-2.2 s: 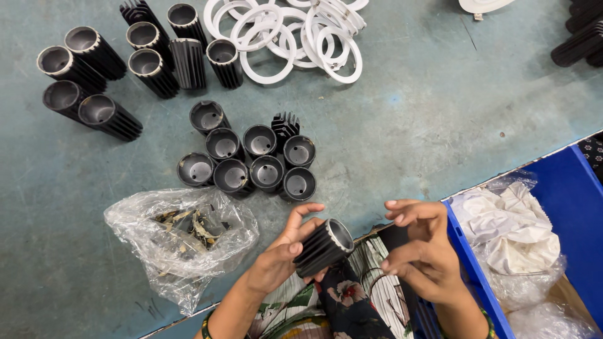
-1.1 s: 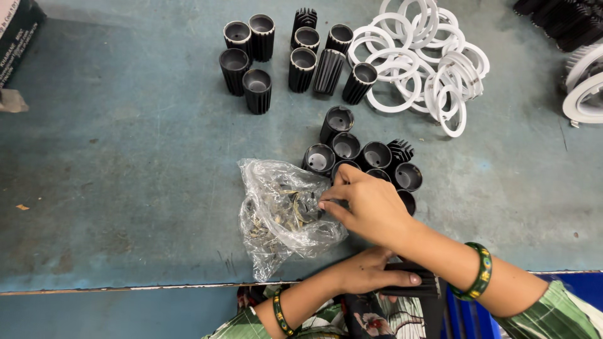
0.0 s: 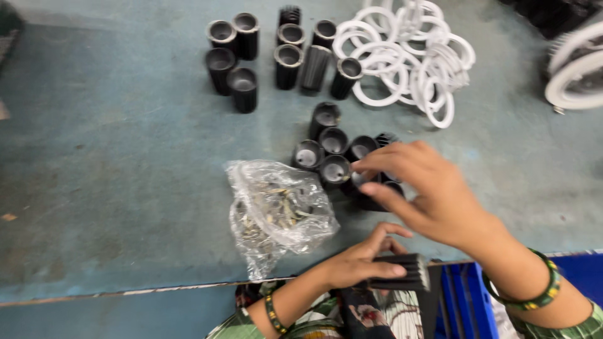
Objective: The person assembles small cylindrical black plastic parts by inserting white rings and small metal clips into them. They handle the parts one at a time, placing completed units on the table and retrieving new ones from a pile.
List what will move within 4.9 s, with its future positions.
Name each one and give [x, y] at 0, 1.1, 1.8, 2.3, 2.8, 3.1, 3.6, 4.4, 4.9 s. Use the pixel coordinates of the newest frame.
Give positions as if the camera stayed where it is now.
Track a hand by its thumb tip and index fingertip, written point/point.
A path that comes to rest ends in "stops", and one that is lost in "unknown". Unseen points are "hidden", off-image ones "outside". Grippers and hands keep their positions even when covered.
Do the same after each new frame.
black finned cylinder with silver rim: [399, 273] [446, 157] [347, 97] stops
black finned cylinder with silver rim: [316, 69] [316, 69] [316, 69] [315, 47] [317, 52] stops
black finned cylinder: [243, 89] [243, 89] [243, 89] [243, 89] [243, 89] [241, 85] [395, 61] [437, 198] [416, 236]
black finned cylinder: [220, 70] [220, 70] [220, 70] [220, 70] [220, 70] [219, 63] [369, 33] [421, 175] [421, 175]
left hand: [399, 268]/[407, 235] [200, 245]/[197, 211] [194, 200]/[192, 191] unknown
right hand: [374, 191]/[365, 168] [440, 172]/[482, 122] [345, 59]/[347, 33] [318, 53]/[310, 20] [247, 85]/[245, 35] [220, 81]/[225, 58] [386, 55]/[396, 32] [420, 209]/[465, 179] [426, 255]/[422, 216]

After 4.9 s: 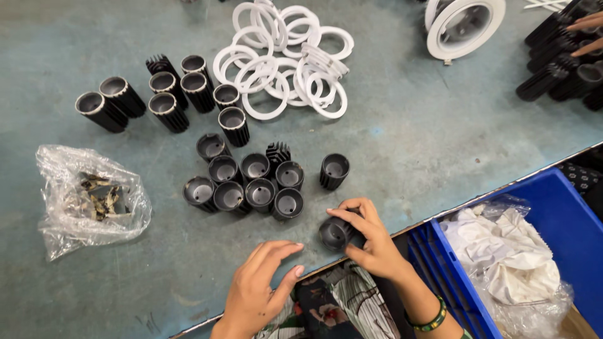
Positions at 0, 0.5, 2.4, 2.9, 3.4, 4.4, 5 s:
left hand: [299, 268]/[296, 247] [329, 275]/[333, 246] [333, 284]/[325, 253] unknown
right hand: [350, 249]/[332, 214] [350, 252]/[331, 227] [345, 249]/[331, 224] [353, 243]/[341, 223] [347, 251]/[337, 228] stops

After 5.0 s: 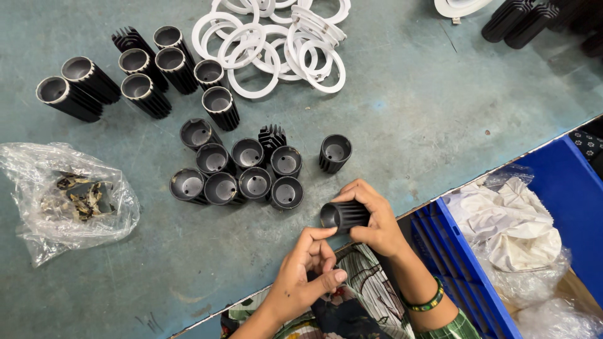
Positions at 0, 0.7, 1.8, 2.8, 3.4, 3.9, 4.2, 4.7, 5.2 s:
black finned cylinder: [345, 217] [344, 220] [337, 208] [337, 217] [355, 206] [355, 208] [352, 208] [348, 216] [344, 217]
bunch of black and yellow tape scraps: hidden hidden hidden [319, 243] [326, 306] [331, 218] [329, 215] [326, 215] [315, 221]
left hand: [344, 273]/[335, 232] [333, 270]/[327, 226] [327, 247]/[313, 216] [310, 258]/[315, 252] [315, 301]/[319, 299] [345, 257]/[332, 227] [339, 250]/[326, 222] [337, 245]/[323, 220] [335, 240]/[314, 229]
right hand: [353, 234]/[336, 207] [358, 242]/[333, 212] [343, 218]/[334, 194] [350, 206]/[333, 204] [366, 182]/[345, 203] [367, 175]/[348, 199] [364, 175]/[345, 204] [354, 181]/[339, 213] [355, 182]/[335, 207]

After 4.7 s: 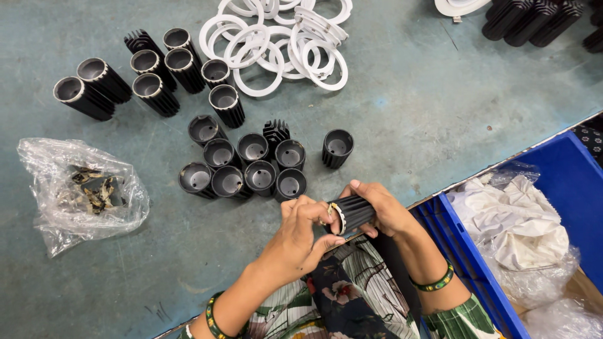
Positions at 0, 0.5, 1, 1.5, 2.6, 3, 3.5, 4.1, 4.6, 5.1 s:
black finned cylinder: [351, 214] [347, 214] [345, 231] [347, 230] [355, 232] [349, 223] [348, 220] [346, 208] [342, 210] [354, 201]
bunch of black and yellow tape scraps: [329, 211] [318, 216] [310, 221] [311, 222] [309, 239] [312, 237] [315, 235] [319, 232] [302, 231] [296, 224]
left hand: [340, 241]/[326, 216] [337, 235]/[316, 223] [342, 257]/[317, 217] [338, 249]/[312, 221] [330, 280]/[317, 243] [334, 266]/[326, 240] [321, 250]/[326, 236] [314, 229]/[318, 225] [320, 233]/[303, 227] [310, 242]/[300, 220]
right hand: [357, 179]/[343, 211] [357, 180]/[338, 205] [351, 251]/[336, 218] [350, 249]/[347, 222] [368, 249]/[340, 223] [364, 237]/[338, 214] [369, 232]/[338, 214] [346, 228]/[335, 208] [337, 234]/[332, 202] [346, 226]/[342, 193]

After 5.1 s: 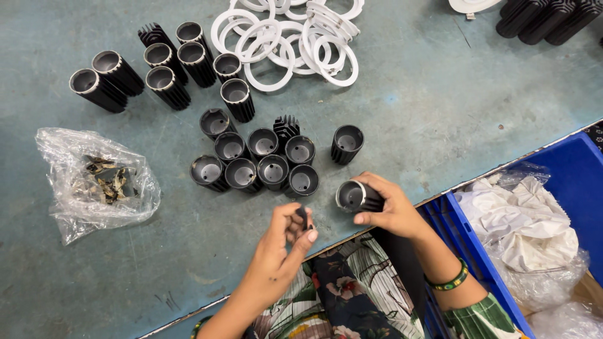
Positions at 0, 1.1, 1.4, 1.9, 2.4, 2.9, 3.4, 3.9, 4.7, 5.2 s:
black finned cylinder: [360, 197] [351, 208] [363, 194] [359, 198] [357, 201] [357, 203] [354, 203] [366, 190] [362, 193] [361, 193]
bunch of black and yellow tape scraps: [302, 218] [322, 223] [309, 226] [325, 204] [332, 213] [330, 214] [325, 212] [319, 227] [333, 206] [335, 206]
left hand: [317, 235]/[306, 214] [334, 230]/[324, 224] [321, 231]/[312, 223] [346, 216]/[327, 195] [353, 219]/[338, 203] [350, 217]/[335, 204] [345, 213]/[330, 207] [343, 231]/[323, 225] [348, 211]/[341, 197] [346, 207]/[339, 197]
right hand: [352, 222]/[349, 189] [345, 231]/[343, 193] [354, 219]/[354, 186] [348, 221]/[349, 187] [347, 223]/[349, 188] [346, 224]/[348, 190] [342, 224]/[347, 192] [355, 211]/[358, 188] [346, 210]/[358, 180] [347, 201]/[362, 175]

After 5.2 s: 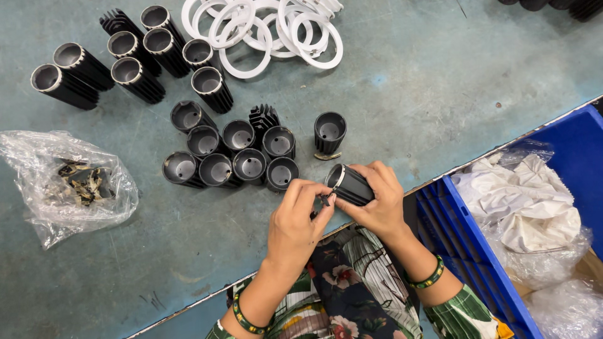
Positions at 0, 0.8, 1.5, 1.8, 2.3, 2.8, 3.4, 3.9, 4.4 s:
black finned cylinder: [351, 186] [379, 164] [394, 132] stops
bunch of black and yellow tape scraps: [321, 202] [296, 223] [271, 216] [262, 220] [243, 211] [234, 229] [237, 226] [237, 225] [232, 227]
curved black and yellow tape strip: [327, 157] [327, 157] [327, 157] [327, 159] [311, 197] [262, 225] [257, 226] [253, 234] [257, 240]
left hand: [333, 202]/[325, 192] [314, 224]/[305, 216] [254, 225]/[260, 207] [239, 233]/[252, 211] [193, 245]/[228, 211] [176, 270]/[213, 219] [179, 268]/[218, 218] [182, 268]/[219, 216] [196, 279]/[226, 218]
right hand: [336, 195]/[350, 167] [360, 180]/[379, 149] [353, 179]/[357, 167] [340, 164]/[345, 154] [330, 205]/[334, 190] [285, 229]/[284, 220] [288, 232]/[284, 229] [279, 241]/[270, 222] [281, 237]/[276, 225]

